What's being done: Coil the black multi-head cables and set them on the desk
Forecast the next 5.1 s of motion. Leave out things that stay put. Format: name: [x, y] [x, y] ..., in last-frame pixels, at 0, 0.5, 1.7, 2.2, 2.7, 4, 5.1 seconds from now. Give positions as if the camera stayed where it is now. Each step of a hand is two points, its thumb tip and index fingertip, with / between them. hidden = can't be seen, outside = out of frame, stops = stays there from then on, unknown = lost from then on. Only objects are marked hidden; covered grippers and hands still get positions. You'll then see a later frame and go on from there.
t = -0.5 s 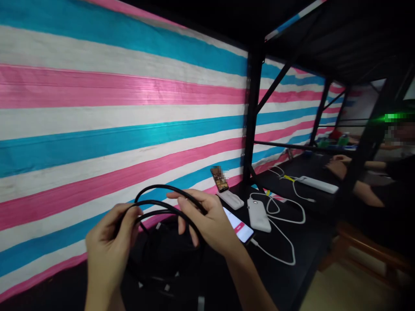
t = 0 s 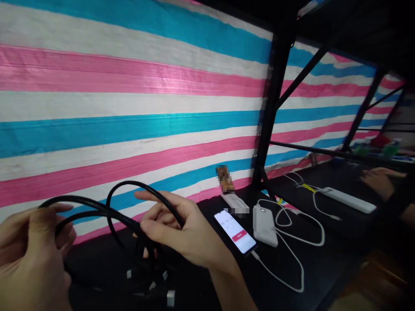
black cable with silver plugs: [117, 226] [140, 217] [146, 199] [159, 201] [162, 201] [146, 211] [168, 176]
right hand: [141, 223]/[134, 195] [160, 218]/[158, 183] [247, 165]/[238, 164] [272, 165]/[263, 162] [259, 166]/[248, 168] [166, 191]/[158, 199] [190, 177]/[183, 197]

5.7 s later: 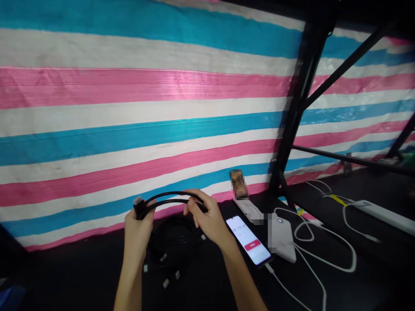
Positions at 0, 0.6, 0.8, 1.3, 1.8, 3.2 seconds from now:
black cable with silver plugs: [172, 209] [168, 215] [148, 209] [164, 190] [162, 192] [177, 235]
left hand: [158, 202]/[152, 204] [160, 210]/[148, 218] [136, 203]/[121, 221] [152, 195]/[144, 215] [153, 199]/[148, 220] [170, 239]/[159, 242]
right hand: [184, 202]/[181, 192] [178, 205]/[175, 203] [174, 206]/[170, 205] [186, 192]/[187, 204] [189, 190]/[191, 195] [195, 225]/[195, 224]

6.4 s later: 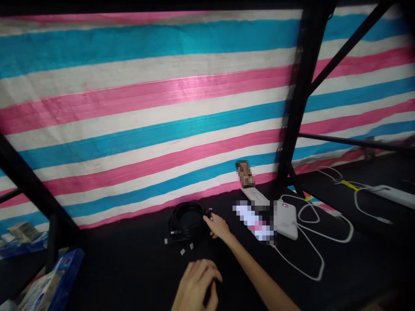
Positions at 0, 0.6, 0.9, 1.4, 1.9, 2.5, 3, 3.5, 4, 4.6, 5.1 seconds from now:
black cable with silver plugs: [189, 218] [181, 224] [170, 231] [135, 239] [126, 240] [131, 238] [159, 241] [193, 245] [194, 244] [172, 200] [157, 190]
bundle of coiled black cables: [187, 227] [179, 232] [169, 240] [133, 248] [124, 249] [130, 242] stops
left hand: [210, 288]/[224, 290] [192, 239]/[194, 226] [181, 249]/[183, 235] [147, 253]/[149, 239] [139, 256]/[137, 238] [134, 248]/[127, 247] unknown
right hand: [205, 215]/[206, 218] [201, 223]/[201, 226] [201, 223]/[199, 227] [201, 228]/[198, 228] [202, 232]/[198, 230] [203, 233]/[198, 231] [202, 234]/[198, 231] [210, 211]/[192, 228] [200, 217]/[202, 232] [208, 174]/[204, 180] [223, 167]/[217, 173]

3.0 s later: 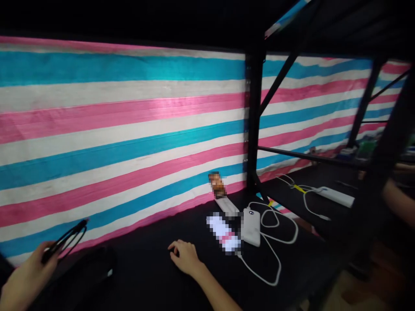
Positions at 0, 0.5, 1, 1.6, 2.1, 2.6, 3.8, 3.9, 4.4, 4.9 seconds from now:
black cable with silver plugs: [123, 270] [159, 268] [160, 267] [133, 220] [116, 210] [145, 203] [155, 217] [157, 218] [142, 218] [150, 199]
right hand: [172, 254]/[169, 251] [181, 226]/[161, 249] [168, 235]/[171, 251] [172, 189]/[169, 196] [187, 181]/[183, 187] [212, 173]/[209, 180] [158, 205]/[154, 203] [160, 204]/[155, 202] [152, 205]/[152, 208] [170, 191]/[182, 209]

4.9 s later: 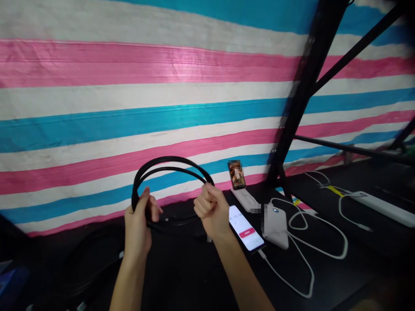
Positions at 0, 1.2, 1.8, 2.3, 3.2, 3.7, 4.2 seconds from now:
black cable with silver plugs: [172, 188] [159, 209] [168, 216] [132, 192] [168, 189] [161, 194] [133, 202]
right hand: [205, 184]/[216, 207] [189, 202]/[179, 187] [182, 197]/[180, 199] [168, 196]/[162, 211] [195, 176]/[191, 187] [228, 167]/[214, 171] [233, 170]/[216, 173]

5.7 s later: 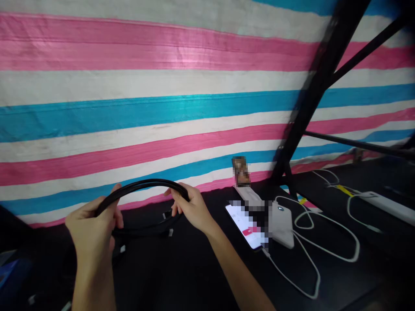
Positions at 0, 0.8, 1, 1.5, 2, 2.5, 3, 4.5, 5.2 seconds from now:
black cable with silver plugs: [143, 206] [173, 183] [182, 173] [178, 174] [183, 181] [185, 198] [161, 187] [173, 177] [152, 194]
left hand: [122, 189]/[120, 209] [156, 188]/[154, 196] [167, 184]/[173, 191] [153, 177]/[160, 187] [161, 185]/[158, 197] [170, 189]/[171, 185] [138, 180]/[141, 183] [106, 183]/[116, 188] [80, 190]/[85, 196]
right hand: [170, 190]/[164, 195] [209, 179]/[199, 183] [225, 177]/[211, 179] [202, 171]/[198, 167] [203, 171]/[201, 168] [193, 188]/[189, 181] [183, 180]/[178, 199] [214, 172]/[205, 171] [219, 173]/[210, 174]

